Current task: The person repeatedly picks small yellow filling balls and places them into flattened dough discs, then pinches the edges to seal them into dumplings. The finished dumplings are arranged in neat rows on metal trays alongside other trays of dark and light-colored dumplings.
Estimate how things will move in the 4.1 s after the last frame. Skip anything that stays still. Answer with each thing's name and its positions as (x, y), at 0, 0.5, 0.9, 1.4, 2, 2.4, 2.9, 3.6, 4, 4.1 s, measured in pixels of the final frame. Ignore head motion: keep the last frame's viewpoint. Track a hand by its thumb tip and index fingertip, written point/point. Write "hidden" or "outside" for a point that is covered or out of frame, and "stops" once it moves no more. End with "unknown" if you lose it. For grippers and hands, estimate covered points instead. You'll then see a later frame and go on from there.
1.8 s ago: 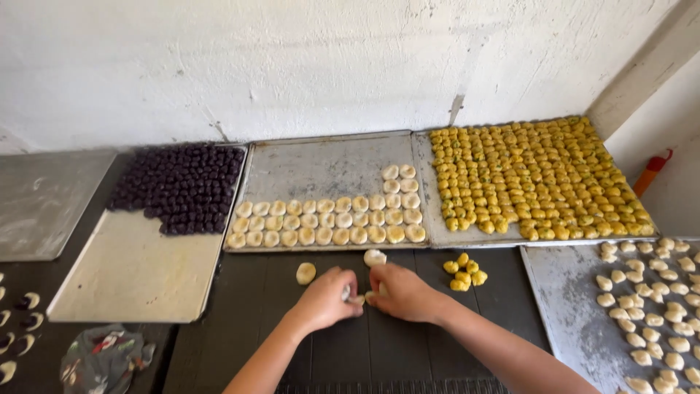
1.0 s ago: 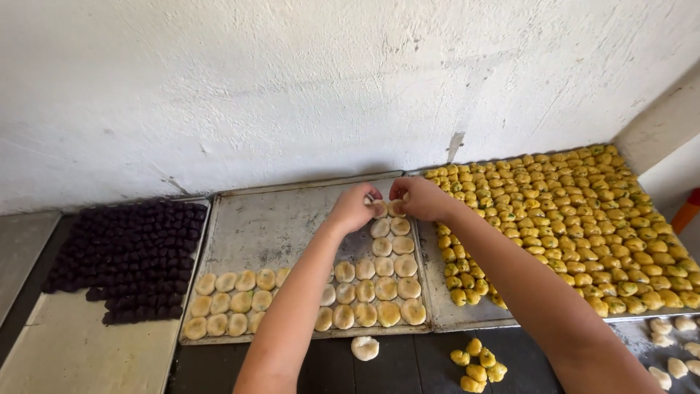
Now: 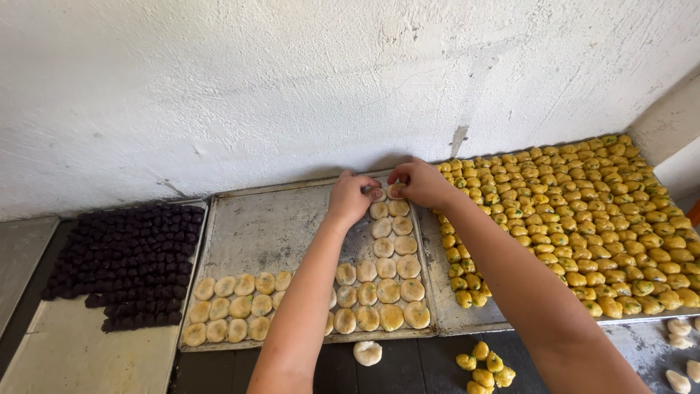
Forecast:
pale round dumpling: hidden hidden (283, 386) (306, 365) (374, 180) (377, 185) stops
pale round dumpling: (367, 352) (367, 352) (368, 354) (373, 364) (395, 178) (395, 182) stops
left hand: (381, 192)/(379, 187) (372, 197)/(375, 187) (284, 364)/(283, 369) (306, 365)/(307, 343) (378, 179)/(368, 173) (379, 182)/(373, 175) (373, 194)/(368, 179) (372, 231)/(363, 201) (321, 376)/(313, 341) (326, 374)/(309, 336)
right hand: (390, 196)/(390, 185) (395, 191)/(392, 185) (364, 360)/(348, 362) (368, 365)/(360, 350) (392, 179)/(395, 167) (396, 179)/(395, 170) (391, 185)/(392, 171) (378, 222)/(388, 193) (455, 329)/(442, 293) (480, 387)/(465, 341)

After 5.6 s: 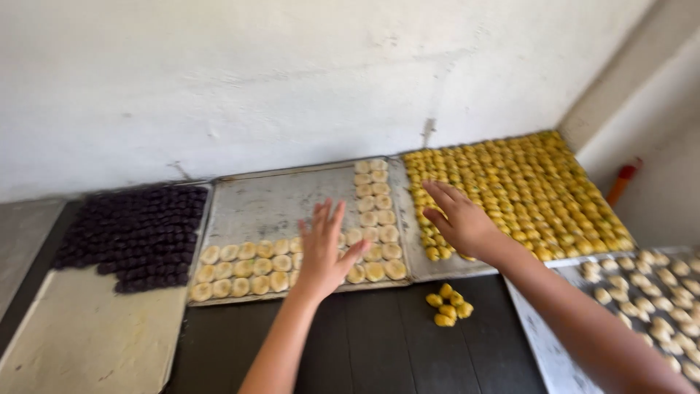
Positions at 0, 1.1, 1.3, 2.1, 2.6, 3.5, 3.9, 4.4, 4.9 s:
pale dough piece: hidden (460, 378) (424, 377) (438, 377) (437, 382) (452, 391) (439, 386) (436, 391) outside
yellow filling ball: (465, 310) (465, 310) (465, 310) (465, 308) (444, 380) (453, 390) (444, 390) hidden hidden
left hand: (369, 244)/(345, 201) (424, 389)/(424, 365) outside/(426, 363) outside/(442, 378) (433, 374)/(433, 369) outside/(445, 379) (446, 393)/(441, 377) (441, 392)/(435, 391) outside/(430, 375)
right hand: (424, 213)/(426, 186) (466, 380)/(456, 369) (434, 378)/(436, 371) (465, 313)/(463, 289) (452, 386)/(447, 374) outside/(451, 378) outside/(438, 377) (452, 392)/(443, 373) outside/(436, 366)

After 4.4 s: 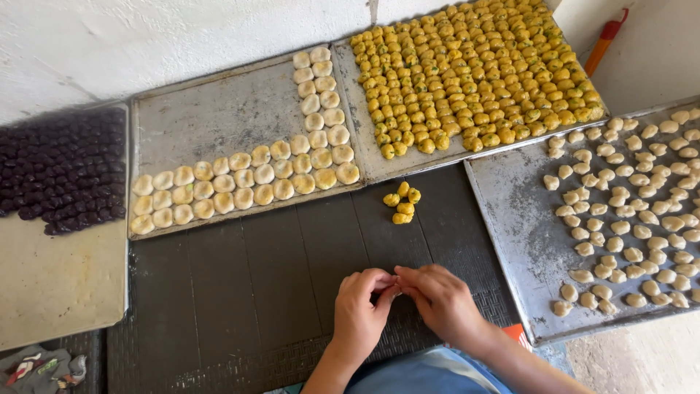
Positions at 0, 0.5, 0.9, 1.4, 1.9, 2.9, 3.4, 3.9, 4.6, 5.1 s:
pale dough piece: (395, 285) (399, 288) (401, 287) (324, 246) (299, 236) stops
pale dough piece: (582, 276) (582, 276) (533, 270) (475, 264) (420, 257) (400, 270) (402, 272) (401, 272) (405, 283) (396, 283)
yellow filling ball: (413, 195) (413, 195) (413, 195) (413, 195) (413, 195) (412, 195) (422, 252) (406, 269) (404, 284) hidden
left hand: (397, 285)/(391, 285) (396, 299)/(387, 272) (397, 288)/(396, 273) (335, 254)/(333, 246) (379, 282)/(383, 270) (411, 310)/(399, 266) (394, 269)/(393, 258) (394, 279)/(395, 275) (400, 288)/(392, 267) (392, 283)/(390, 276)
right hand: (408, 284)/(398, 268) (395, 290)/(396, 262) (432, 254)/(423, 246) (576, 282)/(562, 263) (424, 263)/(418, 250) (419, 202)/(408, 181) (417, 250)/(410, 230) (413, 276)/(401, 257) (412, 282)/(405, 270) (403, 290)/(395, 268)

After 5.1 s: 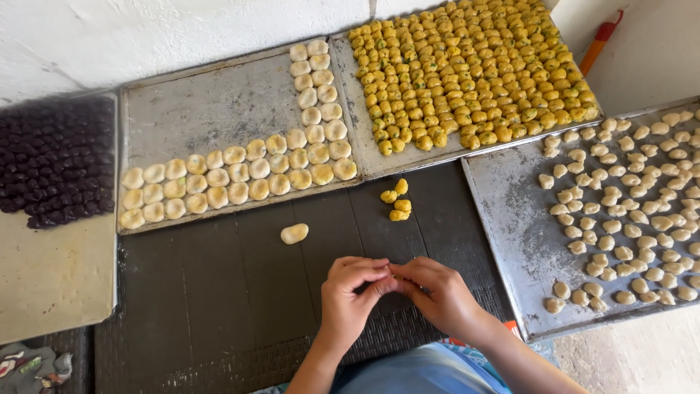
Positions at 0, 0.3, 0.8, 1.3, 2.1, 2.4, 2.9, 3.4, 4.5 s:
pale dough piece: (392, 279) (389, 269) (392, 271) (395, 273) (270, 247) stops
pale dough piece: (555, 305) (555, 305) hidden hidden (435, 254) (382, 257) (389, 263) (385, 263) (398, 279)
yellow filling ball: (402, 205) (402, 205) (402, 205) (402, 205) (402, 205) (402, 205) (403, 201) (434, 214) (398, 281)
left hand: (389, 279)/(386, 271) (389, 272)/(392, 257) (386, 280)/(373, 240) (388, 273)/(383, 260) (362, 273)/(365, 264) (385, 289)/(379, 258) (402, 293)/(391, 257) (402, 299)/(393, 262) (392, 287)/(392, 273)
right hand: (399, 285)/(391, 264) (406, 272)/(393, 256) (391, 277)/(392, 245) (433, 241)/(420, 234) (437, 259)/(435, 249) (387, 285)/(385, 264) (418, 232)/(402, 202) (433, 222)/(425, 209) (404, 287)/(395, 268)

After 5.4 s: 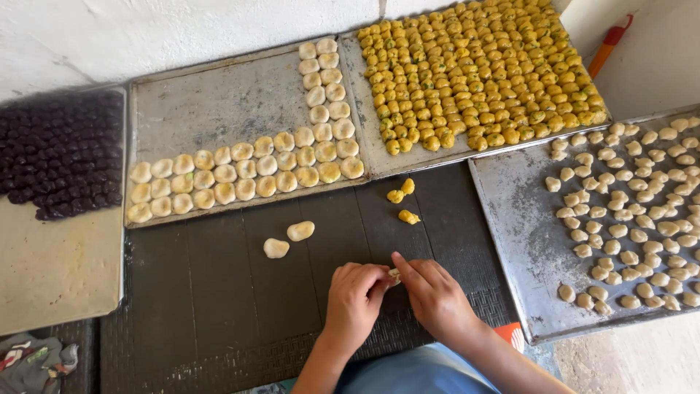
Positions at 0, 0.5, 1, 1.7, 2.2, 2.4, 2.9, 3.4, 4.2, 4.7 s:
pale dough piece: (394, 276) (395, 279) (398, 283) (328, 235) stops
pale dough piece: (567, 292) (567, 292) (567, 292) (568, 287) (398, 259) (403, 269) (405, 265) (406, 273) (415, 268) (399, 275)
yellow filling ball: (409, 217) (409, 217) (409, 217) (409, 217) (409, 217) (409, 217) (409, 215) (410, 267) (414, 270) hidden
left hand: (391, 280)/(389, 283) (390, 287)/(377, 279) (383, 283)/(386, 271) (349, 250)/(344, 240) (399, 290)/(392, 257) (413, 303)/(401, 263) (414, 303)/(407, 271) (395, 265)/(400, 265) (407, 281)/(404, 256) (389, 271)/(389, 265)
right hand: (411, 279)/(394, 260) (388, 281)/(387, 251) (397, 282)/(395, 258) (564, 296)/(560, 280) (403, 273)/(400, 263) (407, 301)/(404, 267) (411, 223)/(399, 213) (413, 283)/(409, 271) (417, 272)/(409, 259) (397, 283)/(390, 261)

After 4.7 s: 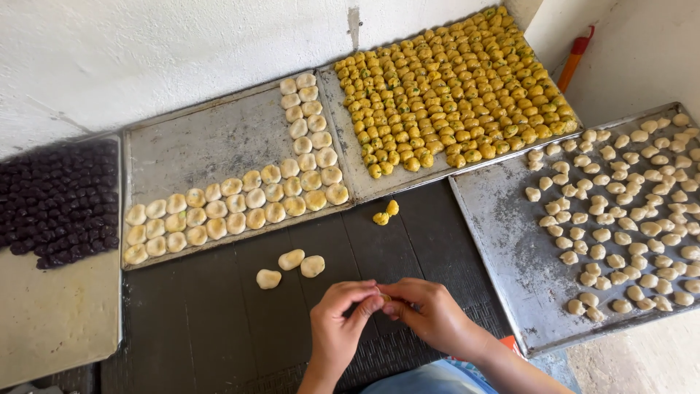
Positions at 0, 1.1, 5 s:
pale dough piece: (385, 299) (384, 292) (279, 290)
left hand: (375, 296)/(375, 290) (364, 301)/(363, 281) unknown
right hand: (386, 306)/(377, 284) (382, 299)/(382, 272) (410, 274)/(407, 259)

